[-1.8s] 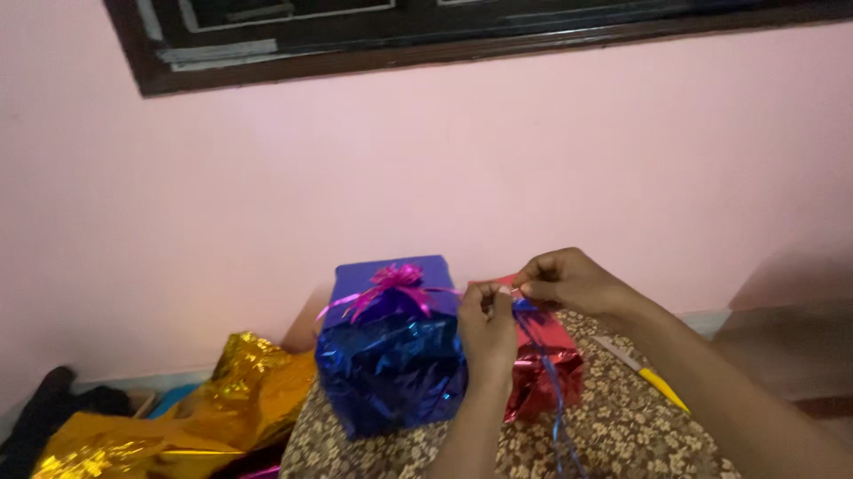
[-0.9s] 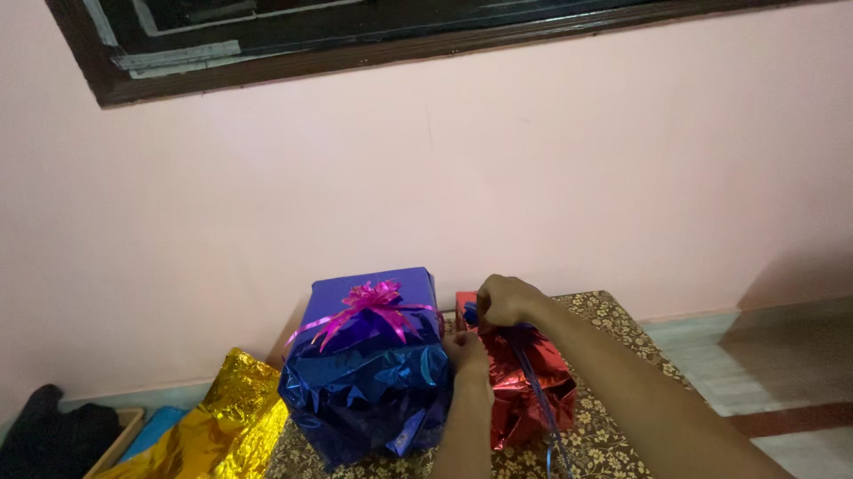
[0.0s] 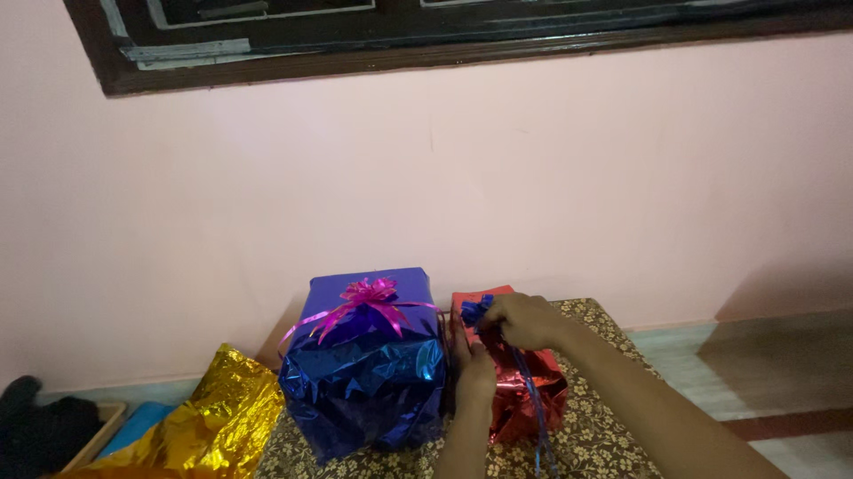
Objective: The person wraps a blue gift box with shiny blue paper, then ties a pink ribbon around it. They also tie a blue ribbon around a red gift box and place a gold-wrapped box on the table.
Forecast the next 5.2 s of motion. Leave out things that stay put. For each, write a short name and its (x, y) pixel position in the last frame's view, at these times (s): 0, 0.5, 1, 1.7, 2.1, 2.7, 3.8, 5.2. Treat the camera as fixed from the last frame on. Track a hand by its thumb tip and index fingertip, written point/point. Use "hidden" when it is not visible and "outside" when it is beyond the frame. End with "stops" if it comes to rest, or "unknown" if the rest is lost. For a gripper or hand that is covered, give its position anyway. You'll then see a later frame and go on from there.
left hand: (476, 337)/(454, 314) (476, 336)/(470, 333) (521, 329)/(499, 301) (652, 464)/(660, 452) outside outside (747, 441)/(735, 441) (695, 406)/(701, 401)
right hand: (507, 330)/(490, 329) (548, 309)/(542, 309) (543, 293)/(540, 293) (707, 393)/(693, 394) outside outside outside (707, 410)/(698, 406)

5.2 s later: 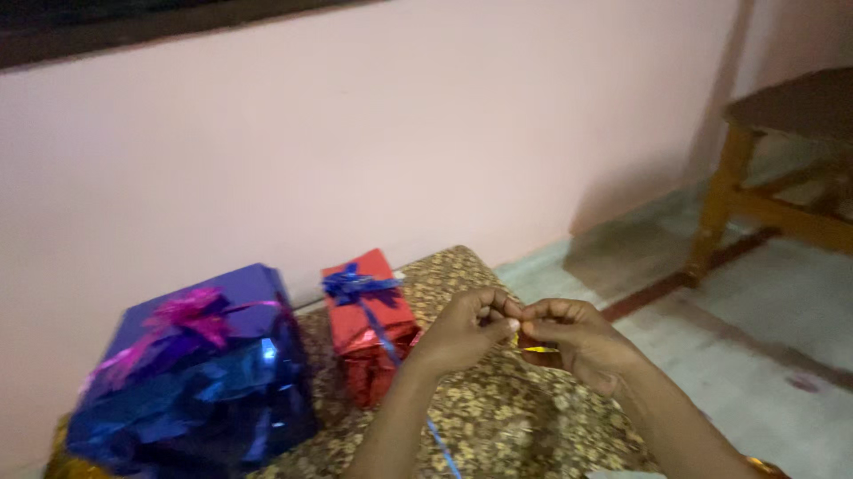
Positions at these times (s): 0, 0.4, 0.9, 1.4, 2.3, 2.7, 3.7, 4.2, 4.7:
piece of clear tape: (518, 326) (374, 308) (201, 314) (189, 317) (232, 304) (238, 312) hidden hidden hidden
left hand: (515, 323)/(519, 316) (368, 308)/(376, 308) (181, 326)/(192, 315) (170, 327)/(171, 310) (205, 297)/(203, 297) (230, 322)/(220, 320) (219, 340)/(231, 325) (176, 319)/(195, 312) (152, 369)/(146, 362)
right hand: (525, 322)/(521, 320) (396, 310)/(389, 297) (213, 315)/(209, 286) (203, 314)/(208, 284) (245, 303)/(250, 294) (247, 318)/(253, 300) (283, 304)/(270, 302) (313, 281)/(297, 281) (290, 307)/(286, 311)

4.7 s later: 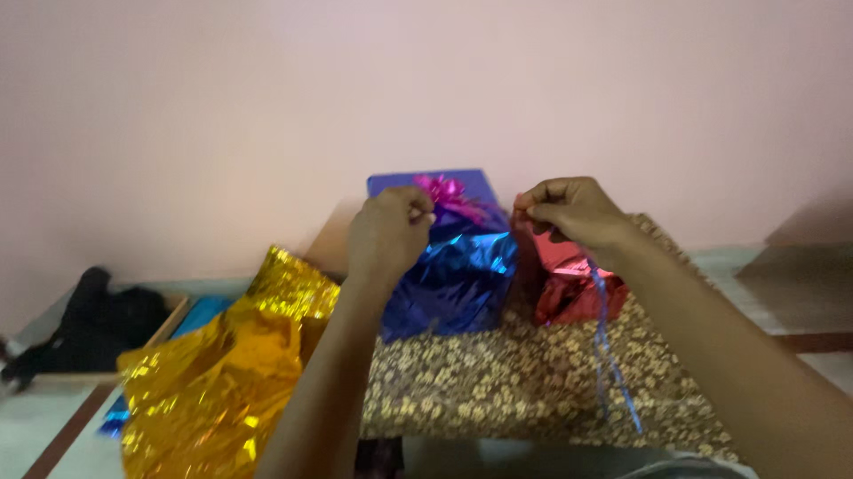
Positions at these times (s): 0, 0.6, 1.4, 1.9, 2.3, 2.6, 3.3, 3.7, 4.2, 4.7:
piece of clear tape: hidden hidden hidden hidden hidden hidden hidden (447, 352) (435, 208) (458, 179)
left hand: (429, 218)/(425, 211) (338, 360)/(344, 357) (423, 439)/(417, 435) (480, 463)/(467, 463) (394, 450)/(403, 469) (407, 461)/(408, 457) (414, 460)/(415, 465) (446, 437)/(445, 435) (426, 218)/(429, 215) (442, 181)/(448, 175)
right hand: (529, 211)/(522, 212) (437, 347)/(425, 349) (485, 385)/(471, 377) (549, 388)/(533, 377) (477, 426)/(468, 411) (426, 458)/(408, 432) (436, 416)/(441, 411) (448, 345)/(452, 351) (449, 200)/(454, 208) (473, 176)/(478, 173)

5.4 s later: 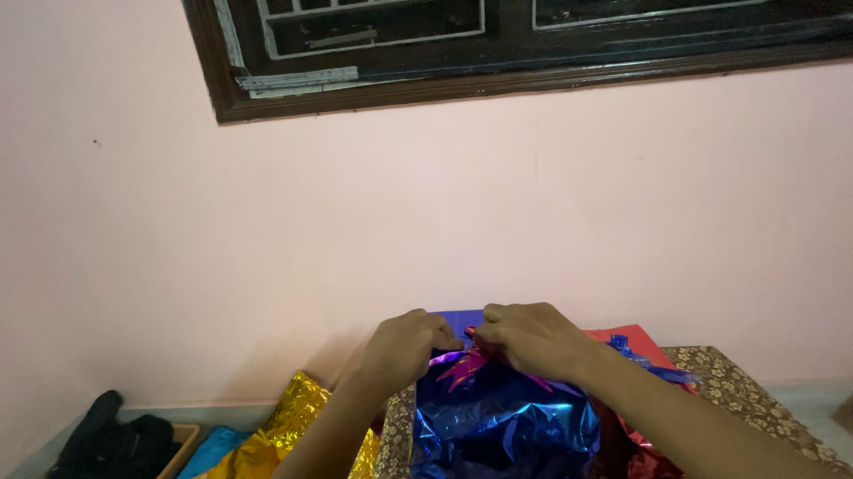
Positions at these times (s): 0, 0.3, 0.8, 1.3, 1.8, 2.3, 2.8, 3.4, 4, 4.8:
left hand: (440, 345)/(463, 347) (427, 346)/(458, 345) (430, 358)/(460, 349) (403, 352)/(428, 363) (364, 374)/(398, 374) (372, 385)/(411, 382) (376, 399)/(414, 395) (386, 397)/(421, 395) (466, 320)/(443, 296) (644, 406)/(602, 389)
right hand: (495, 351)/(489, 348) (499, 360)/(479, 350) (523, 361)/(494, 354) (531, 328)/(541, 322) (525, 340)/(520, 343) (547, 337)/(511, 355) (543, 364)/(507, 380) (541, 380)/(509, 388) (639, 293)/(615, 293) (662, 367)/(653, 373)

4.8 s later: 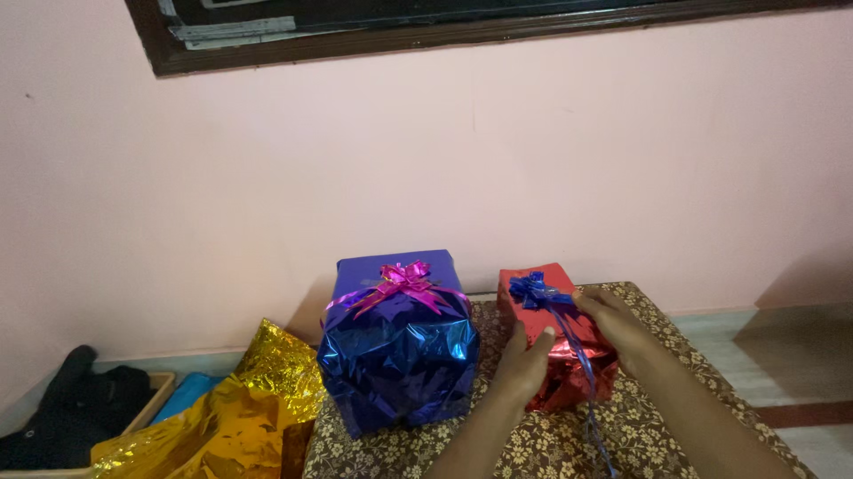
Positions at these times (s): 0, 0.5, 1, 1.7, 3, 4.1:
red gift box with blue bow: (560, 335) (561, 317) (540, 227) (308, 241) (381, 281) (380, 341)
left hand: (552, 329)/(525, 319) (565, 330)/(544, 305) (558, 279)/(513, 229) (275, 263)/(264, 244) (323, 310)/(321, 302) (357, 351)/(344, 337)
right hand: (576, 298)/(573, 305) (587, 277)/(589, 276) (584, 189)/(583, 177) (359, 196)/(366, 179) (558, 273)/(553, 285) (539, 253)/(560, 245)

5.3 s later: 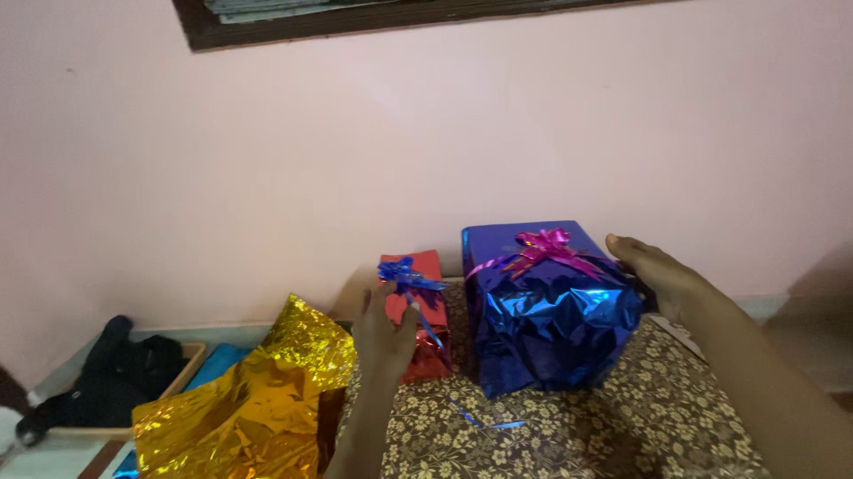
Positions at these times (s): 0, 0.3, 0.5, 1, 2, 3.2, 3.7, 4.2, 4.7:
small gold-wrapped box: hidden hidden hidden outside outside (716, 278) (672, 305) (662, 310) (660, 308)
yellow-handled knife: (682, 339) (682, 339) (682, 339) (682, 339) (682, 339) (698, 367) (698, 424) stops
left hand: (414, 307)/(393, 285) (536, 268)/(520, 243) (695, 272)/(682, 245) outside outside (681, 303)/(665, 283) (653, 326)/(639, 313) (658, 344)/(631, 314) (663, 342)/(632, 313)
right hand: (610, 239)/(606, 250) (685, 254)/(662, 269) (784, 281)/(759, 296) outside outside (728, 379)/(703, 365) (737, 359)/(717, 353) (688, 338)/(690, 320) (680, 334)/(689, 315)

